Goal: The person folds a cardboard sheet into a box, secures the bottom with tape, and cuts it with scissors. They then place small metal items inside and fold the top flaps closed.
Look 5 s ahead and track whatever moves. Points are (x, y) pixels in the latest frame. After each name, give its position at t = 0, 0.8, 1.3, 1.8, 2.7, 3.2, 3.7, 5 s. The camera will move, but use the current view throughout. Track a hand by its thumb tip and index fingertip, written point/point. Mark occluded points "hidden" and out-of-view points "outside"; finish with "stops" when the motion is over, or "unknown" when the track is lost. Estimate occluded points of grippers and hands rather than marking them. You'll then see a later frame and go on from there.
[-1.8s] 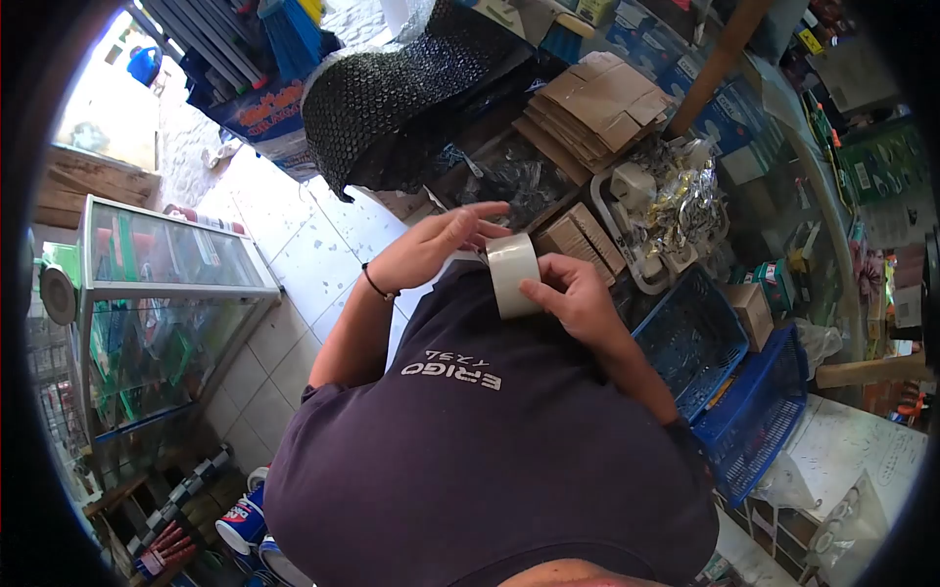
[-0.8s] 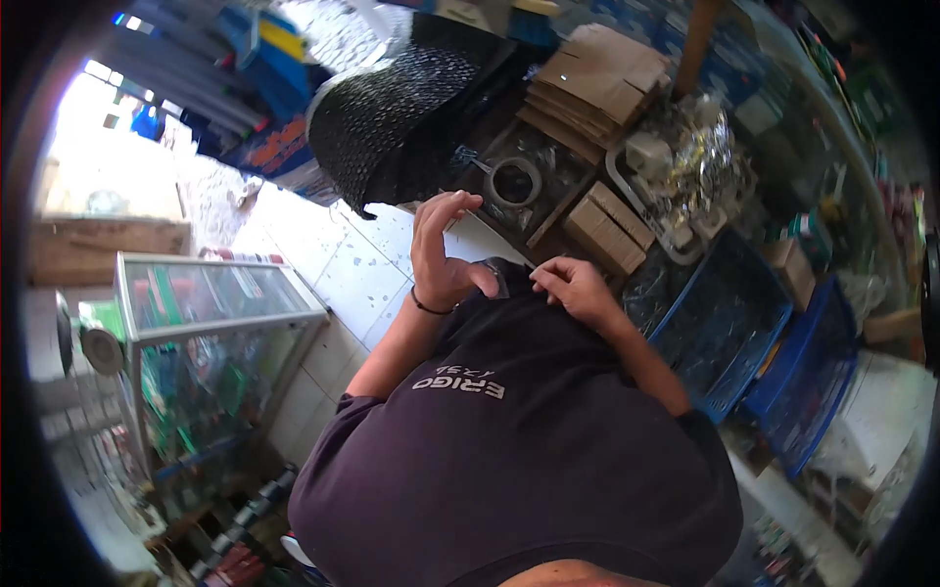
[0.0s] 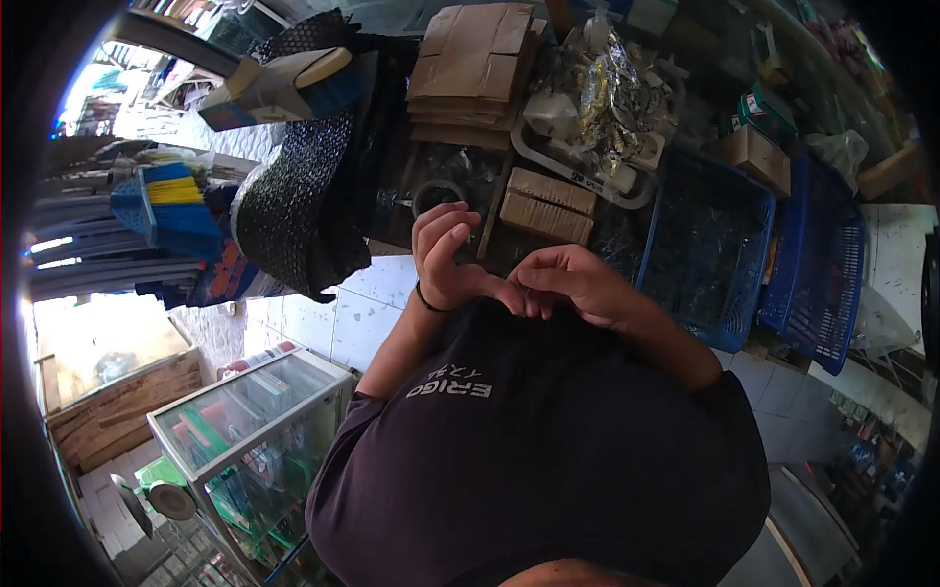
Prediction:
strip of clear tape: (514, 288) (547, 242) (557, 229) (566, 229) (551, 227) (571, 213) (609, 225) (598, 220)
left hand: (526, 305)/(459, 222) (529, 258)/(474, 177) (546, 239)/(536, 208) (555, 228)/(555, 218) (554, 236)/(554, 228) (548, 223)/(554, 216) (527, 210)/(527, 176) (524, 217)/(522, 182)
right hand: (524, 273)/(510, 287) (556, 220)/(553, 221) (574, 226)/(566, 210) (579, 246)/(570, 222) (559, 235)/(557, 220) (589, 212)/(592, 208) (617, 221)/(617, 218) (606, 216)/(606, 215)

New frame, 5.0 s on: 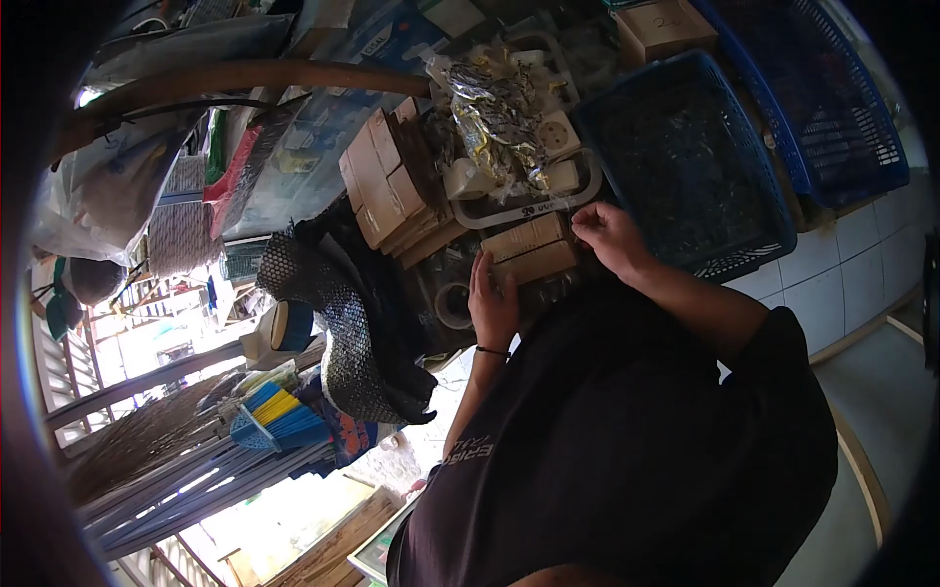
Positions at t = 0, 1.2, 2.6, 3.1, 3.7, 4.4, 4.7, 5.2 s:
strip of clear tape: (570, 232) (570, 238) (558, 255) (568, 255) (567, 241) stops
left hand: (511, 278)/(486, 253) (538, 271)/(519, 233) (537, 285)/(510, 242) (534, 280)/(517, 244) stops
right hand: (572, 224)/(574, 221) (574, 225)/(573, 225) (567, 256)/(565, 242) (577, 247)/(576, 241) (568, 237)/(571, 234) stops

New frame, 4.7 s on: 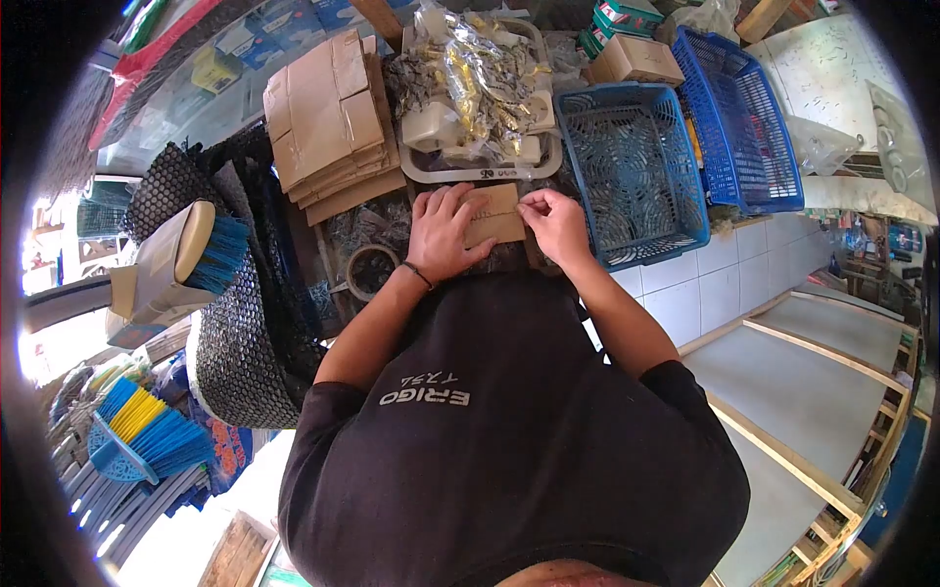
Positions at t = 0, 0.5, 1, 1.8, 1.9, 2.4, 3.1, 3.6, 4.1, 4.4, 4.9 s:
left hand: (487, 240)/(484, 197) (489, 240)/(483, 199) (489, 240)/(482, 200) (489, 241)/(485, 200) (489, 241)/(486, 201) (490, 242)/(493, 200) (494, 242)/(504, 208) unknown
right hand: (521, 206)/(525, 204) (519, 206)/(525, 201) (520, 207)/(534, 186) (520, 222)/(525, 220) (518, 222)/(524, 219) (523, 209)/(523, 212) (527, 202)/(528, 202) stops

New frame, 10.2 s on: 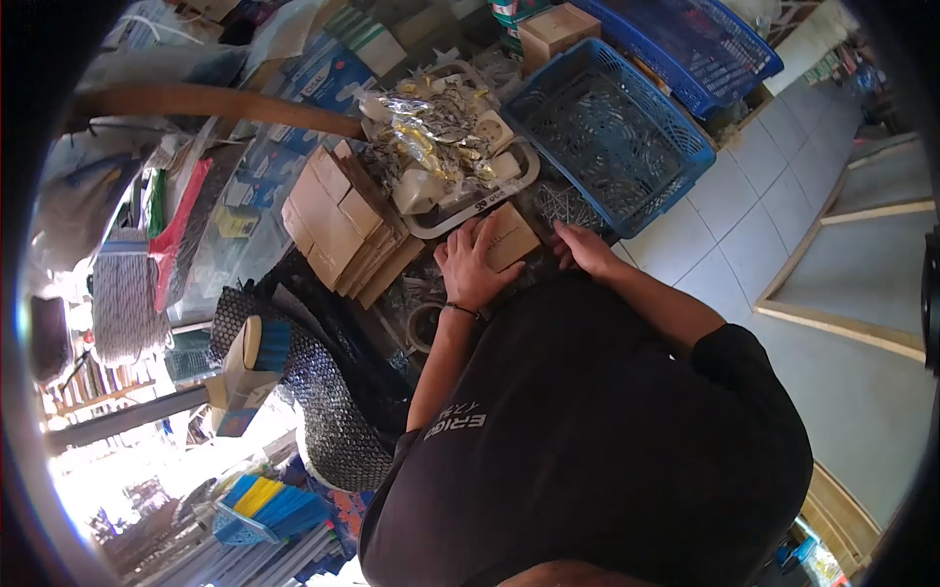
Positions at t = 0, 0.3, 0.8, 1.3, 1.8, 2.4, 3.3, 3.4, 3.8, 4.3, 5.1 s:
small cardboard box: (501, 241) (501, 241) (501, 241) (501, 241) (496, 245) (525, 274) (500, 261) (504, 262) (519, 267) (515, 270) (534, 255)
left hand: (518, 266)/(495, 214) (514, 268)/(493, 220) (513, 271)/(489, 226) (514, 273)/(488, 229) (517, 274)/(478, 232) (487, 292)/(504, 268) (456, 270)/(496, 251) (461, 270)/(500, 252) (473, 272)/(507, 259) (468, 269)/(509, 260) (465, 259)/(486, 253)
right hand: (552, 226)/(552, 242) (550, 233)/(555, 240) (558, 268)/(556, 261) (559, 268)/(547, 241) (612, 282)/(603, 271) (606, 256)/(594, 250) (524, 316)/(529, 302) (516, 312)/(521, 301) (539, 296)/(527, 272) (531, 275)/(508, 238) (530, 304)/(491, 250)

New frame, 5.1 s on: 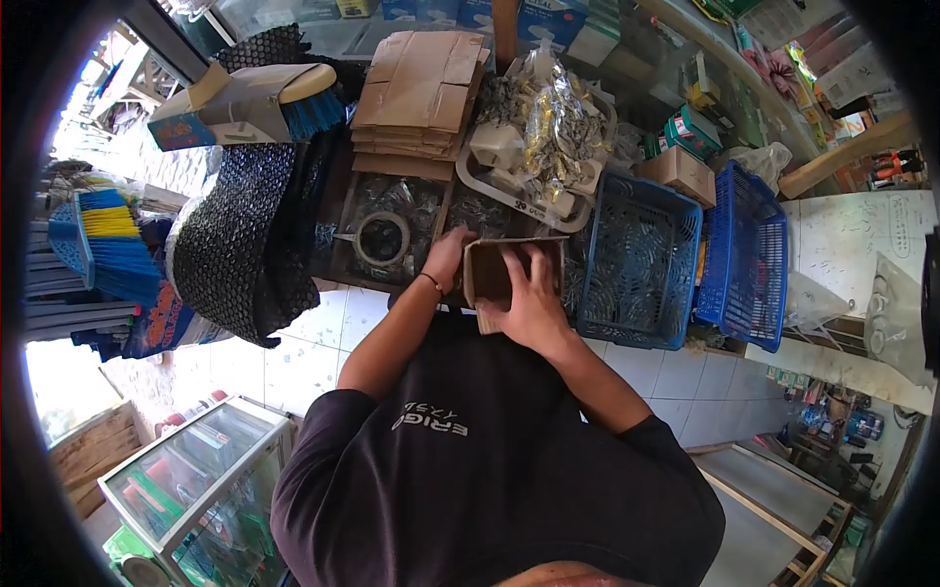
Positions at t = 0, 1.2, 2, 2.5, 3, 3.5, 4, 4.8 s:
small cardboard box: (511, 276) (504, 262) (512, 251) stops
left hand: (466, 224)/(479, 236) (489, 298)/(505, 230) (504, 295)/(516, 214) (488, 291)/(491, 207) (494, 283)/(486, 210) unknown
right hand: (485, 307)/(508, 244) (511, 296)/(522, 238) (510, 289)/(529, 235) (510, 288)/(526, 234) (509, 284)/(525, 235) (511, 277)/(524, 233) (514, 228)/(514, 193) (477, 154)/(484, 132)

